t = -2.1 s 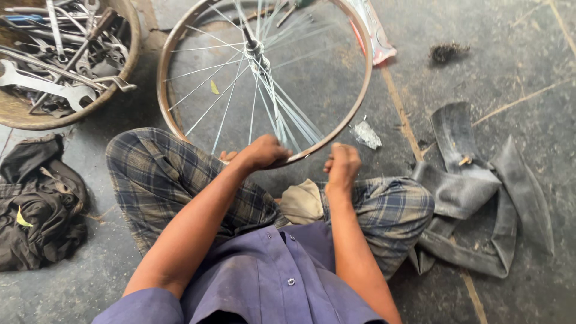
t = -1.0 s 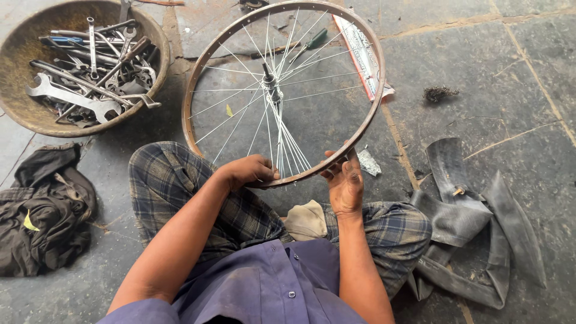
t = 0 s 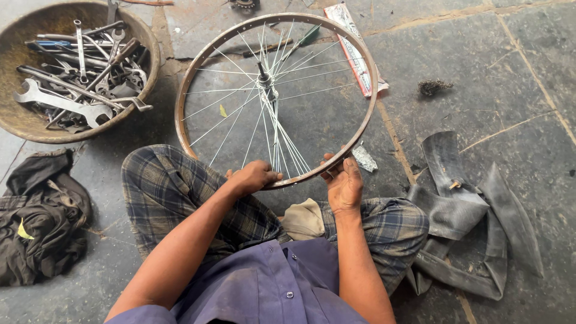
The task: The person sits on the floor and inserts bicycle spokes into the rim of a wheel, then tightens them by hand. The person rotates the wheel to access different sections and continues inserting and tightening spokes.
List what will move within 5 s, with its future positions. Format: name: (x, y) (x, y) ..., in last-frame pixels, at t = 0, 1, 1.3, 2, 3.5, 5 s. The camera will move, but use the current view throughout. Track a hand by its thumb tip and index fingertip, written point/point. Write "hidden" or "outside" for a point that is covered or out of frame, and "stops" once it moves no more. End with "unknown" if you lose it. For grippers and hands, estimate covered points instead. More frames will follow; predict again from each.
left hand: (279, 176)/(269, 183) (290, 96)/(287, 99) (293, 91)/(285, 82) (289, 92)/(281, 80) (268, 107)/(277, 109) (303, 159)/(299, 171)
right hand: (350, 162)/(342, 146) (316, 170)/(316, 171) (311, 174)/(308, 177) (313, 169)/(313, 170) (320, 171)/(319, 172) (366, 136)/(370, 136)

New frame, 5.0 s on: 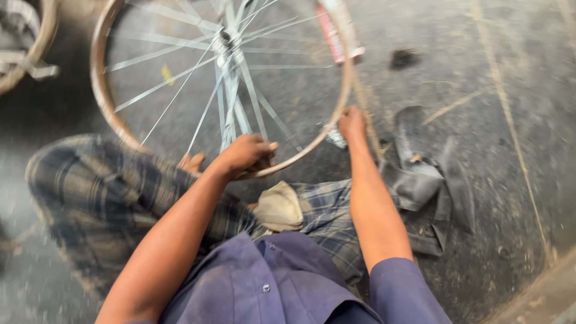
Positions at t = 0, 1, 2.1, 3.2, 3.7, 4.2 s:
rusty spoked bicycle wheel: (227, 54) (223, 85) (244, 95) (238, 89) (237, 73) (231, 43)
left hand: (276, 144)/(271, 157) (286, 138)/(278, 147) (274, 122)/(273, 132) (276, 112)/(273, 126) (279, 130)/(277, 129) (287, 139)/(282, 144)
right hand: (339, 111)/(343, 112) (334, 91)/(337, 90) (292, 159)/(293, 152) (287, 151)/(294, 148) stops

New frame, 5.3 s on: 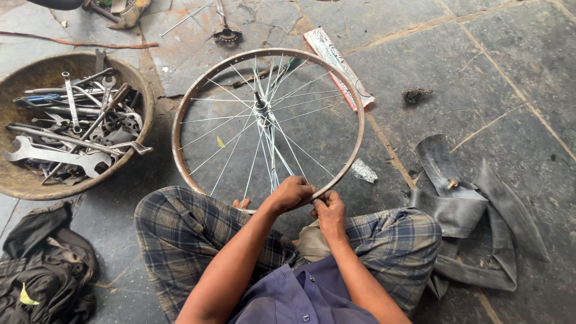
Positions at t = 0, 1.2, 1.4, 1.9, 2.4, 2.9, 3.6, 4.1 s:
rusty spoked bicycle wheel: (265, 121) (268, 122) (267, 121) (270, 122) (266, 124) (257, 122) (255, 122) (255, 130)
left hand: (314, 187)/(310, 193) (315, 191)/(312, 195) (314, 188)/(305, 194) (316, 191)/(312, 196) (314, 188)/(303, 198) (311, 176)/(306, 171) (325, 167)/(332, 178) (323, 173)/(328, 179)
right hand: (315, 198)/(316, 198) (314, 199)/(317, 201) (315, 199)/(316, 199) (317, 201)/(318, 200) (339, 192)/(341, 188) (349, 160)/(352, 154) (342, 166)/(344, 161) (363, 157)/(362, 156)

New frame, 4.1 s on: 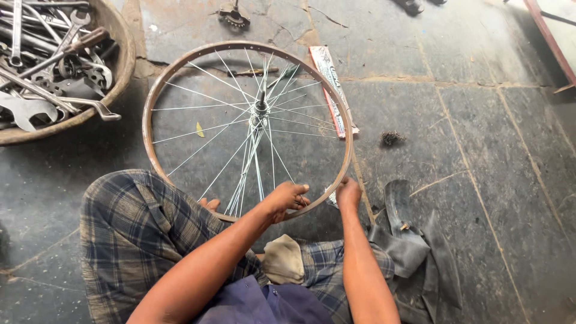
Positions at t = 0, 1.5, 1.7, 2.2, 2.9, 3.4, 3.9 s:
rusty spoked bicycle wheel: (255, 121) (266, 136) (265, 137) (263, 133) (260, 133) (272, 99) (281, 126)
left hand: (307, 185)/(307, 191) (301, 162)/(306, 164) (302, 162)/(307, 165) (301, 163)/(306, 162) (302, 166)/(307, 165) (316, 159)/(308, 136) (325, 193)/(325, 190)
right hand: (341, 181)/(340, 179) (317, 186)/(320, 185) (318, 187)/(321, 186) (317, 186)/(319, 185) (316, 186)/(320, 185) (325, 188)/(328, 186) (325, 199)/(326, 197)

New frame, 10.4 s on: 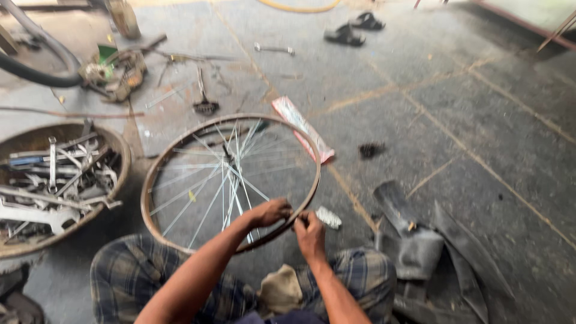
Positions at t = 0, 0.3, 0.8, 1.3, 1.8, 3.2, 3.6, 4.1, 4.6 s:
rusty spoked bicycle wheel: (231, 173) (228, 166) (227, 171) (231, 167) (229, 168) (241, 172) (243, 176) (238, 174) (236, 174)
left hand: (291, 212)/(291, 211) (274, 225)/(273, 226) (256, 195)/(251, 203) (250, 167)/(241, 159) (247, 166)/(246, 161) (250, 198)/(255, 197) (248, 190)/(251, 185) (249, 205)/(252, 194) (255, 195)/(260, 197)
right hand: (296, 218)/(297, 218) (310, 203)/(314, 202) (299, 208)/(302, 203) (295, 218)/(297, 221) (294, 218)/(295, 214) (304, 216)/(305, 222) (305, 222)/(304, 226) (303, 219)/(301, 224) (300, 220)/(299, 226)

